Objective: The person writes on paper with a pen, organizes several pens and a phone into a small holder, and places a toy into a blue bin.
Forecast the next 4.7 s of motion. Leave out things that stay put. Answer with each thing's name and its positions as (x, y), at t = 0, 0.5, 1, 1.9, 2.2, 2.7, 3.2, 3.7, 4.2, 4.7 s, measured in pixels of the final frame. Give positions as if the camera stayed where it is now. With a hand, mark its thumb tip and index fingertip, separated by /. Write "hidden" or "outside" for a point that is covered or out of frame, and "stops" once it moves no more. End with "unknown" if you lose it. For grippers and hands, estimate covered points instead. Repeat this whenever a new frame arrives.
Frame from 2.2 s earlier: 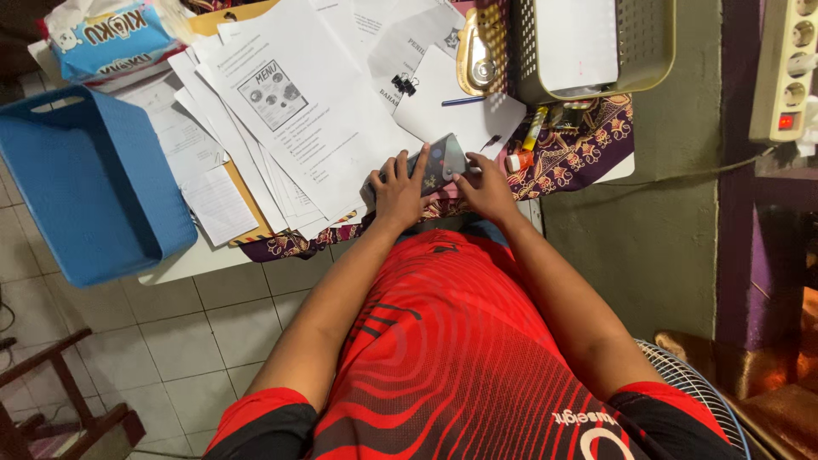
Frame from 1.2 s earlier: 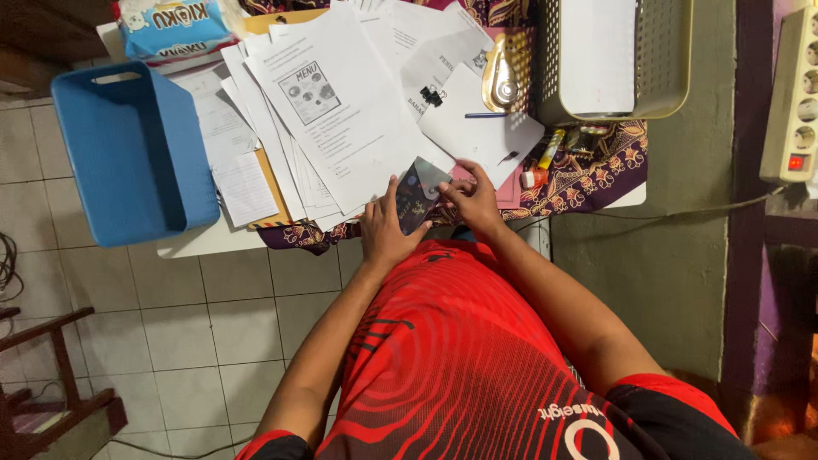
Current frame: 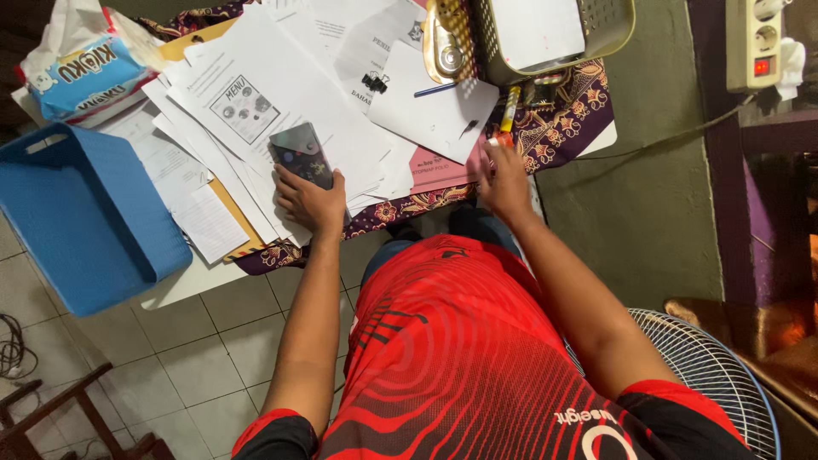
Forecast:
dark translucent pencil case: (304, 166) (308, 176) (324, 178) (326, 182) (537, 152) (588, 128) stops
small orange bottle with white cap: (500, 144) (500, 144) (517, 155) (573, 156) (634, 153) (673, 142) (657, 146) (657, 138) (658, 141) (668, 140)
small black box: (541, 95) (541, 95) (541, 95) (541, 95) (541, 95) (541, 95) (541, 95) (547, 94) (540, 95) (570, 109)
left hand: (337, 175)/(274, 167) (334, 188)/(279, 172) (410, 173)/(377, 148) (347, 186)/(291, 188) (529, 185)/(511, 132) (571, 159)/(585, 107) (579, 109)/(529, 99) (555, 100)/(533, 101) (541, 94)/(529, 99) (565, 111)/(552, 113)
right hand: (478, 170)/(482, 150) (498, 165)/(499, 135) (498, 162)/(516, 142) (554, 161)/(565, 150) (611, 149)/(629, 141) (646, 145)/(665, 134) (634, 144)/(643, 136) (630, 143)/(644, 132) (631, 144)/(644, 133) (638, 142)/(654, 130)

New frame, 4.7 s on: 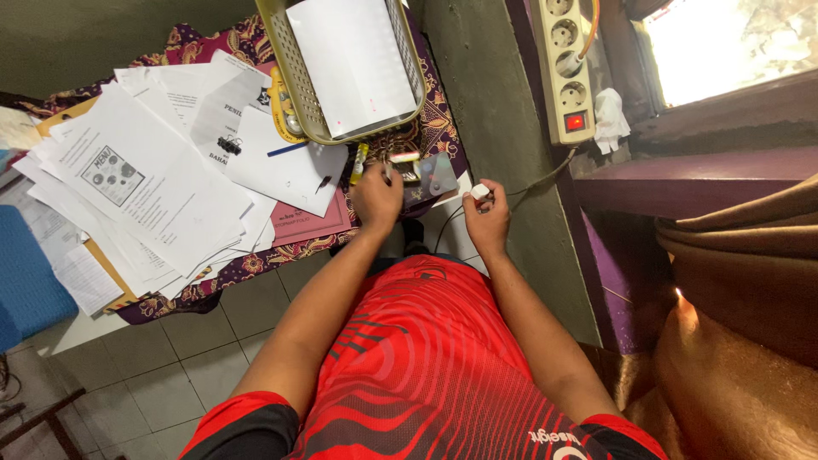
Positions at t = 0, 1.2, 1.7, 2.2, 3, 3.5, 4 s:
dark translucent pencil case: (419, 183) (419, 188) (405, 190) (397, 190) (399, 183) stops
small orange bottle with white cap: (481, 193) (479, 189) (460, 188) (435, 184) (378, 207) (370, 200) (367, 200)
small black box: (405, 167) (421, 180) (415, 176) stops
left hand: (393, 171)/(387, 173) (402, 183)/(396, 162) (375, 195)/(366, 180) (388, 222)/(384, 193) (367, 216)/(356, 189) (362, 235)/(359, 206) (350, 218)/(345, 192)
right hand: (466, 195)/(480, 182) (465, 191)/(481, 176) (446, 190)/(458, 177) (421, 183)/(442, 172) (376, 217)/(380, 195) (372, 216)/(368, 189) (368, 214)/(363, 187)

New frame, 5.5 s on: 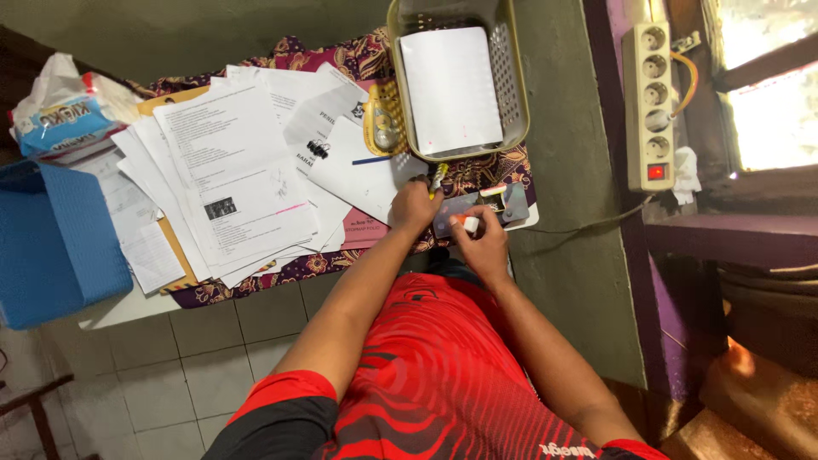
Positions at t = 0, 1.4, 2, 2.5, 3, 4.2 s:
small orange bottle with white cap: (465, 224) (388, 241) (427, 237) (441, 228) (375, 237) hidden
yellow glue stick: (437, 179) (351, 213) (366, 136) (349, 125) (302, 252) (56, 304)
yellow correction tape pack: (382, 120) (382, 120) (371, 121) (361, 115) (324, 225) (216, 242)
blue plastic bin: (54, 243) (54, 243) (54, 243) (54, 243) (54, 243) (36, 283)
left hand: (441, 190)/(426, 188) (365, 214)/(368, 217) (388, 144)/(363, 143) (378, 136)/(349, 134) (334, 235)/(318, 233) (79, 298)/(61, 301)
right hand: (452, 222)/(466, 218) (394, 226)/(387, 226) (425, 215)/(419, 227) (431, 204)/(428, 219) (358, 215)/(358, 230) (257, 249)/(264, 260)

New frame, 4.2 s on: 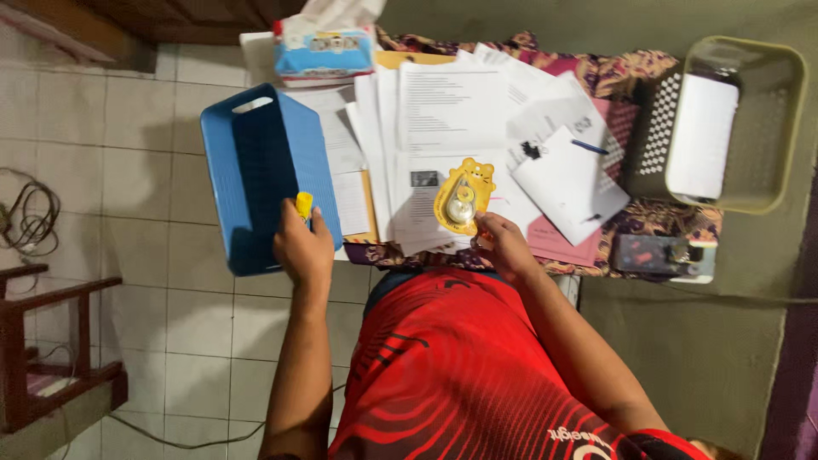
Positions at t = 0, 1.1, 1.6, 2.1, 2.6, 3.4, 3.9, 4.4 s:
small orange bottle with white cap: hidden hidden hidden hidden (477, 167) (486, 145) (491, 139) (490, 127)
yellow glue stick: (303, 207) (463, 181) (459, 190) (457, 196) (453, 195) (455, 197) (458, 200) (459, 204)
yellow correction tape pack: (464, 197) (554, 199) (469, 154) (464, 148) stops
blue plastic bin: (268, 179) (483, 178) (477, 168) (480, 170) (474, 170) (478, 163) (483, 164) (476, 163)
left hand: (316, 208)/(300, 205) (473, 192)/(458, 185) (453, 201)/(449, 183) (451, 205)/(449, 189) (448, 208)/(445, 193) (448, 213)/(448, 194) stops
right hand: (480, 215)/(480, 227) (549, 212)/(548, 225) (463, 179)/(479, 162) (453, 176)/(470, 162) (469, 170)/(484, 164) (461, 181)/(483, 153) (468, 181)/(485, 145) (463, 161)/(490, 130)

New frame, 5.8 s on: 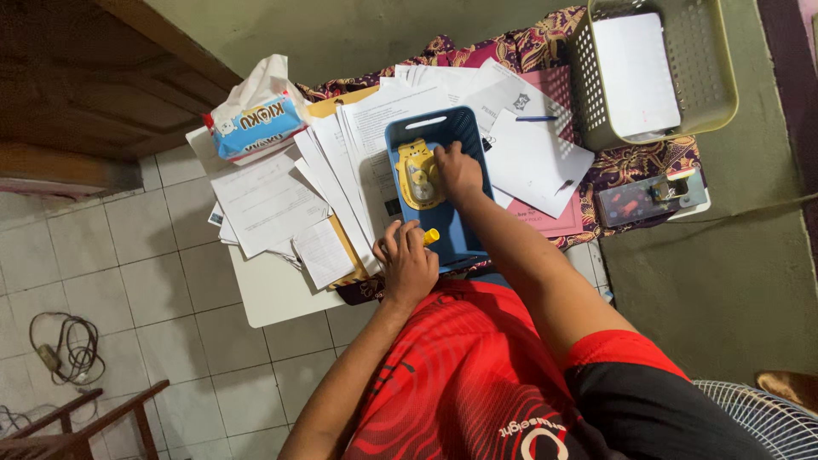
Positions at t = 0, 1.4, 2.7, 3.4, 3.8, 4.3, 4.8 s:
dark translucent pencil case: (649, 198) (649, 198) (649, 198) (649, 198) (668, 206) (639, 209) (637, 216)
yellow glue stick: (429, 238) (427, 236) (452, 211) hidden hidden hidden hidden
small black box: (672, 188) (672, 188) (672, 188) (672, 188) (672, 188) (681, 187) (672, 165)
left hand: (425, 253)/(420, 234) (427, 249)/(420, 235) (454, 216)/(439, 206) (545, 187)/(542, 182) (656, 236)/(662, 178) (630, 236)/(637, 189) (620, 244)/(630, 200)
right hand: (444, 172)/(443, 157) (457, 243)/(454, 235) (558, 217)/(554, 207) (685, 195)/(684, 192) (692, 223)/(724, 186) (668, 193)/(696, 177) (656, 177)/(693, 159)

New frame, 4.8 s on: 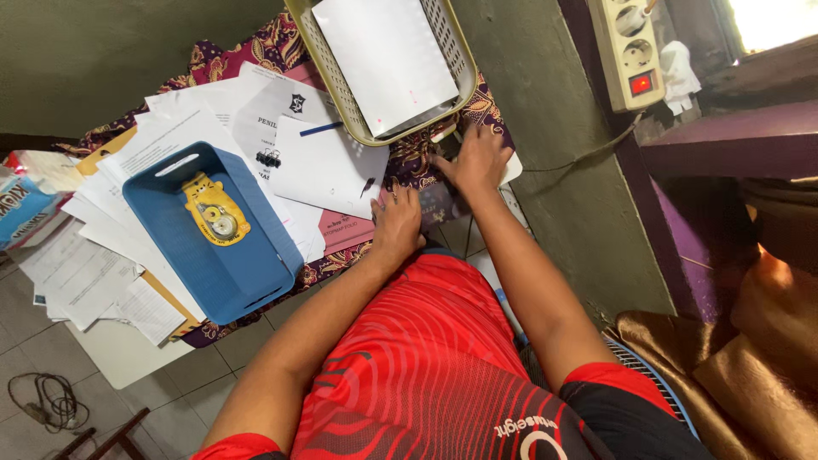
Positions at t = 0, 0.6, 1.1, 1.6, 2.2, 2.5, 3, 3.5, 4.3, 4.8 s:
dark translucent pencil case: (437, 202) (439, 192) (433, 180) (440, 182) (445, 172) (444, 173) (438, 173) (438, 174) (433, 176) (433, 189)
red and white correction pen: hidden hidden hidden hidden (481, 172) (481, 172) (481, 172) (478, 177) (474, 159) (460, 162)
left hand: (419, 239)/(411, 195) (435, 220)/(430, 172) (426, 195)/(427, 160) (431, 216)/(426, 165) (424, 206)/(420, 155) (424, 210)/(418, 155) (424, 210)/(416, 158) (423, 206)/(414, 157) (421, 211)/(412, 159) (419, 226)/(412, 174)
right hand: (438, 160)/(472, 128) (448, 207)/(474, 175) (447, 192)/(476, 168) (494, 170)/(490, 170) (529, 148)/(516, 157) (518, 156)/(513, 139) (480, 176)/(474, 161) (482, 176)/(476, 169) (484, 166)/(486, 155) (469, 163)/(471, 158)

